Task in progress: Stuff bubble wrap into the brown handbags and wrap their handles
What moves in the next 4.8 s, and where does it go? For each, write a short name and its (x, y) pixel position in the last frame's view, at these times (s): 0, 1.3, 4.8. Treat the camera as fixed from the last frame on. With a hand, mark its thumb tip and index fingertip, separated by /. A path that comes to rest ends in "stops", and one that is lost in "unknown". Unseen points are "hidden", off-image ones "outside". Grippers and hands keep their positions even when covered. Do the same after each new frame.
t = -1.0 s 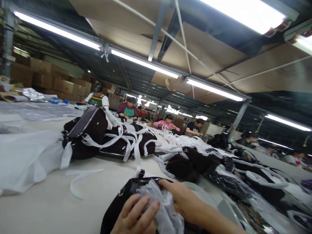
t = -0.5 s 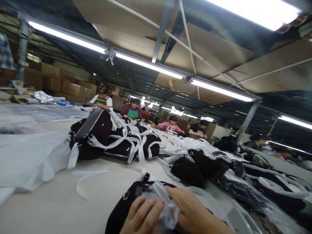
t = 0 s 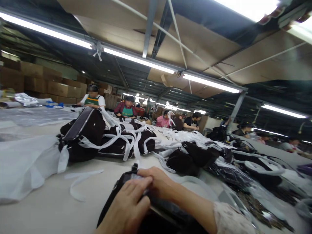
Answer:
crumpled bubble wrap: (141, 185) outside outside
right hand: (142, 190)/(139, 190) (223, 209)/(208, 189) unknown

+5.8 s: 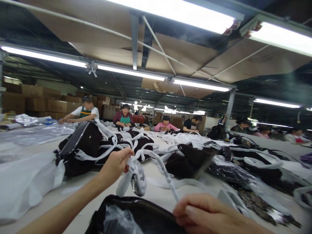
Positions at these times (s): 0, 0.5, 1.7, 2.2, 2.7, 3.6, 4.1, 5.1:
dark brown handbag: (140, 218) (140, 218) (142, 228) outside (136, 233) (143, 233) outside hidden
coiled white-wrapped shoulder strap: (139, 175) (143, 167) (148, 199) (143, 230) hidden hidden hidden hidden
left hand: (131, 154)/(133, 158) (123, 154)/(126, 154) (122, 226)/(118, 233) outside outside (114, 207)/(119, 210) (110, 221)/(117, 225) unknown
right hand: (184, 210)/(180, 217) (146, 170)/(146, 170) (153, 200)/(148, 192) (160, 227)/(143, 220) (119, 222)/(118, 212) (147, 191)/(143, 195) outside/(176, 208) (196, 214)/(192, 215)

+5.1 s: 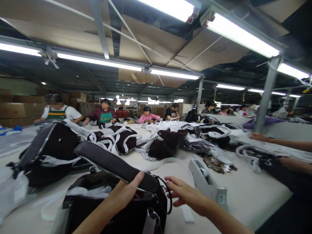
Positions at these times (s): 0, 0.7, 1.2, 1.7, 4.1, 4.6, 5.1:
dark brown handbag: hidden (115, 203) (108, 205) (119, 205) (119, 190) (118, 187) (117, 185)
right hand: (166, 184)/(165, 186) (158, 178)/(148, 178) (160, 179)/(157, 177) (157, 167)/(159, 161) (134, 143)/(129, 128) unknown

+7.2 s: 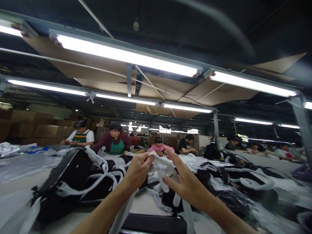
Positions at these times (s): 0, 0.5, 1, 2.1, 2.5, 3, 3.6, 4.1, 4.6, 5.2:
dark brown handbag: (151, 225) (151, 224) (150, 224) (152, 227) (153, 227) (153, 229) (150, 227) (150, 228) outside outside
white plastic tie: (155, 159) (150, 159) (157, 166) (157, 165) (156, 165) (156, 164) (155, 157) (156, 153) (162, 144) (144, 131)
left hand: (156, 154)/(160, 162) (154, 154)/(153, 165) (157, 161)/(159, 168) (152, 160)/(154, 164) (152, 160)/(152, 164) (151, 161)/(153, 166) (152, 154)/(153, 158) (156, 162)/(155, 169) (157, 160)/(163, 158) (141, 145)/(146, 137)
right hand: (166, 176)/(161, 153) (182, 194)/(159, 174) (157, 173)/(155, 179) (156, 164)/(159, 173) (156, 164)/(159, 175) (155, 156)/(157, 160) (155, 147)/(155, 150) (154, 146)/(155, 150) (158, 130)/(161, 134) outside/(177, 202)

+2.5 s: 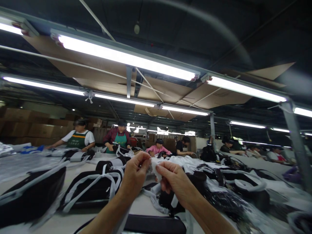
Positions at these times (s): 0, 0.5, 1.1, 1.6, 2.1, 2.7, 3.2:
dark brown handbag: (152, 226) (152, 227) (149, 225) (149, 226) outside outside outside
white plastic tie: (155, 166) (155, 165) (154, 158) (155, 155) (160, 146) (143, 133) (136, 136)
left hand: (151, 161)/(151, 165) (150, 162)/(152, 167) (151, 155)/(152, 159) (155, 163)/(154, 169) (155, 161)/(162, 159) (140, 147)/(145, 138) (132, 147)/(135, 137)
right hand: (155, 165)/(158, 175) (154, 157)/(156, 161) (154, 148)/(154, 152) (153, 147)/(154, 152) (157, 132)/(160, 136) outside/(174, 203) (164, 228)/(159, 211)

